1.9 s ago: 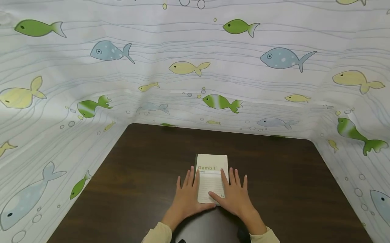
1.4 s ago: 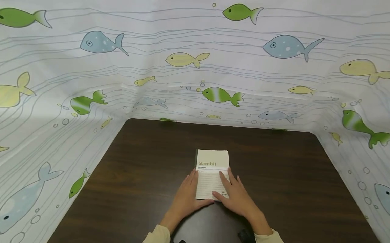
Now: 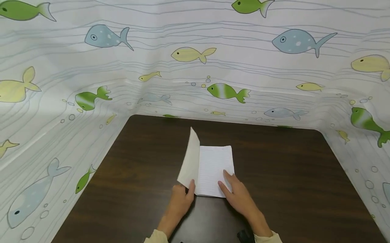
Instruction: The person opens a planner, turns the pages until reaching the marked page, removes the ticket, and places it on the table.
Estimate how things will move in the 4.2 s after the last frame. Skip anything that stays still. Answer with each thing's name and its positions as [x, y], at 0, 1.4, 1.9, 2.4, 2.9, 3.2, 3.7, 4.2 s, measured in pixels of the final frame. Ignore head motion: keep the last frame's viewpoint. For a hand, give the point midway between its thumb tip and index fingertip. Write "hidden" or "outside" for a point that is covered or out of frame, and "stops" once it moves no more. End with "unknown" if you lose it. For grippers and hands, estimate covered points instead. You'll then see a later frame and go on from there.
cream-covered lined notebook: [208, 170] [201, 169] stops
left hand: [190, 184] [193, 177] [182, 172] [204, 185] [199, 182] [188, 175] [179, 170] [208, 189]
right hand: [219, 179] [214, 166] [216, 175] [225, 173] [216, 175] [223, 170] [224, 174] [227, 175]

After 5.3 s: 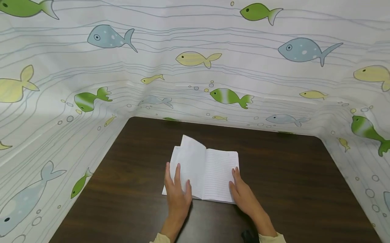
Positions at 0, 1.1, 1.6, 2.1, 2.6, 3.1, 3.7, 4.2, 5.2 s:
pale yellow paper ticket: hidden hidden [218, 176] [218, 176] [215, 172] [214, 172] [249, 177] [259, 177] [259, 177]
left hand: [181, 175] [204, 188] [184, 180] [204, 190] [208, 195] [206, 195] [204, 194] [175, 177] [189, 164]
right hand: [230, 176] [224, 181] [228, 176] [225, 180] [224, 163] [222, 157] [258, 162] [237, 174] [229, 178]

